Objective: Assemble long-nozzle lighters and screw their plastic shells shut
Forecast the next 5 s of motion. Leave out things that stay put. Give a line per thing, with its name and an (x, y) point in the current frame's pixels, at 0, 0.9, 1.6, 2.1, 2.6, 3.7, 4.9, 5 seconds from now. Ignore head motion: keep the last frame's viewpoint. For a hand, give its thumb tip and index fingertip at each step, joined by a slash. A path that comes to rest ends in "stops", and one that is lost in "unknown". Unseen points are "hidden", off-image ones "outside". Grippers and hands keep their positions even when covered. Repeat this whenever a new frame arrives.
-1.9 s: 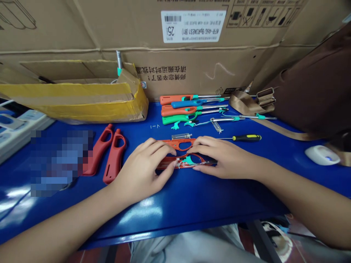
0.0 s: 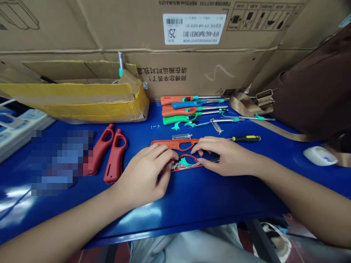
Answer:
orange plastic shell half: (175, 144) (175, 144) (175, 144) (176, 145) (183, 141) (186, 152) (186, 156) (186, 157)
left hand: (169, 166)/(178, 164) (173, 163)/(171, 165) (172, 160)/(174, 159) (169, 157)/(175, 149) (172, 156)/(178, 141) (175, 172)/(177, 154) (176, 165)/(178, 154) (176, 166)/(178, 154)
right hand: (200, 160)/(192, 156) (196, 168)/(182, 158) (195, 170)/(180, 155) (205, 148)/(187, 143) (200, 145)/(201, 146) (200, 150)/(193, 151) (199, 162)/(195, 150) (200, 163)/(196, 153)

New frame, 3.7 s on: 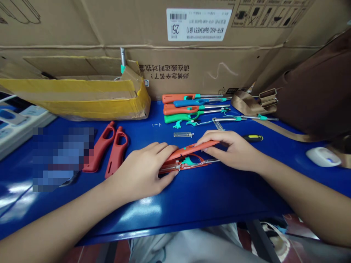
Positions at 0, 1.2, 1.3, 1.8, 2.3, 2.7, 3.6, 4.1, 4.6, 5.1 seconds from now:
orange plastic shell half: (188, 150) (188, 155) (188, 155) (188, 157) (187, 156) (187, 158) (184, 156) (183, 167) stops
left hand: (177, 170)/(179, 152) (178, 164)/(180, 152) (178, 164)/(180, 153) (177, 166)/(182, 154) (176, 165)/(181, 153) (180, 167)/(181, 163) (179, 152)/(181, 151) (185, 180)/(188, 163) (186, 180)/(189, 168) (186, 174)/(187, 165)
right hand: (202, 148)/(195, 150) (201, 161)/(196, 149) (201, 162)/(198, 152) (200, 162)/(192, 152) (201, 161)/(192, 154) (201, 162)/(195, 160) (198, 167)/(187, 145) (198, 174)/(188, 161) (197, 174)/(189, 165) (191, 171)/(189, 164)

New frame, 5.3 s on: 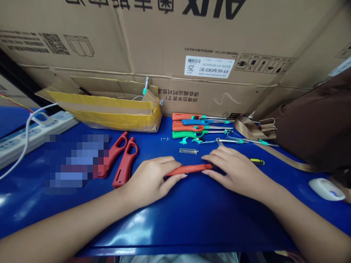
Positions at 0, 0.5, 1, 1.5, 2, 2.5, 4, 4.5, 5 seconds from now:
orange long-nozzle lighter: (193, 169) (190, 157) (188, 156) (193, 165) (196, 170) (190, 168) (197, 174) (201, 180) (200, 181)
orange plastic shell half: (189, 168) (185, 158) (182, 157) (186, 165) (191, 170) (183, 168) (189, 174) (193, 179) (193, 180)
black and yellow screwdriver: (253, 161) (253, 161) (253, 161) (253, 161) (253, 161) (253, 161) (245, 160) (211, 160) (200, 161)
left hand: (185, 177)/(183, 175) (180, 169)/(179, 168) (180, 166)/(176, 168) (183, 174)/(180, 177) (184, 179)/(186, 174) (184, 173)/(176, 181) (180, 180)/(184, 173) (183, 186)/(187, 177) (184, 188)/(189, 179)
right hand: (206, 172)/(203, 160) (226, 149)/(224, 144) (230, 144)/(231, 142) (214, 165)/(211, 162) (211, 163)/(214, 172) (210, 168)/(209, 167) (246, 158)/(245, 162) (212, 158)/(203, 155) (199, 167)/(198, 159)

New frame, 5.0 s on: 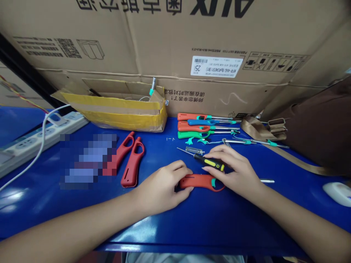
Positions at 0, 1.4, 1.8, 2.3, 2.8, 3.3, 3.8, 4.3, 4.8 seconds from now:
black and yellow screwdriver: (207, 161) (199, 159) (225, 143) (230, 145) (231, 153) stops
small silver screw: (173, 138) (173, 138) (181, 141) (184, 151) (190, 162) (186, 161) (186, 158) (187, 161) (184, 159)
left hand: (191, 188)/(195, 179) (191, 190)/(196, 182) (192, 185)/(195, 175) (188, 157)/(189, 155) (192, 161)/(192, 164) (189, 155)/(190, 160) (190, 156)/(192, 166) (194, 163)/(196, 168) (188, 154)/(192, 161)
right hand: (206, 168)/(204, 159) (207, 165)/(196, 157) (238, 147)/(234, 139) (255, 144)/(245, 138) (254, 149)/(247, 141) (256, 147)/(248, 141) (256, 146)/(250, 139) (253, 147)/(245, 139) (256, 154)/(252, 143)

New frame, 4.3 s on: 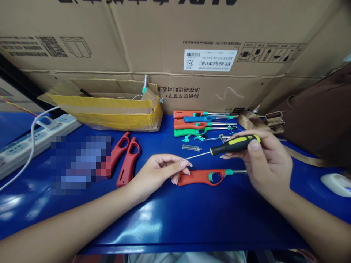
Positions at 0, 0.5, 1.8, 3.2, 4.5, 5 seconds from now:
orange long-nozzle lighter: (207, 177) (207, 177) (207, 177) (206, 177) (211, 183) (211, 183)
orange plastic shell half: (200, 177) (200, 177) (200, 177) (200, 177) (205, 183) (205, 183)
black and yellow screwdriver: (224, 148) (225, 150) (228, 150) (227, 158) (229, 168) (230, 169)
small silver screw: (183, 159) (180, 158) (182, 159) (189, 175) (193, 186) (194, 186)
left hand: (189, 162)/(191, 166) (183, 152)/(187, 159) (184, 161)/(188, 156) (189, 188)/(196, 171) (200, 198)/(201, 181) (199, 199)/(201, 181)
right hand: (248, 142)/(240, 134) (251, 149)/(246, 138) (255, 150)/(250, 139) (229, 163)/(239, 140) (228, 174)/(238, 150) (226, 177)/(238, 152)

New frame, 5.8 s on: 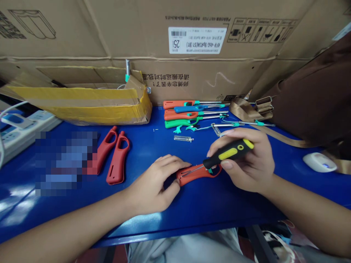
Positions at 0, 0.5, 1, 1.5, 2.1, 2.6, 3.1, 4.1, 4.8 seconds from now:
orange long-nozzle lighter: (203, 172) (203, 172) (203, 172) (203, 173) (200, 174) (197, 174) (196, 175) (200, 173) (197, 175)
black and yellow screwdriver: (219, 156) (219, 156) (214, 156) (215, 156) (213, 162) (199, 149) (199, 160) (194, 157) (208, 163)
left hand: (178, 181)/(195, 169) (178, 188)/(194, 170) (177, 188)/(196, 171) (183, 188)/(195, 171) (182, 186)/(195, 172) (187, 186)/(193, 175) (187, 186)/(193, 173) (188, 186)/(193, 174) (190, 189)/(194, 174)
right hand: (220, 162)/(230, 136) (219, 162)/(227, 136) (215, 160)/(222, 136) (213, 162)/(221, 136) (213, 170)/(214, 146) (183, 164)/(177, 131) (192, 168)/(189, 147) (198, 164)/(188, 142) (197, 167)/(191, 146)

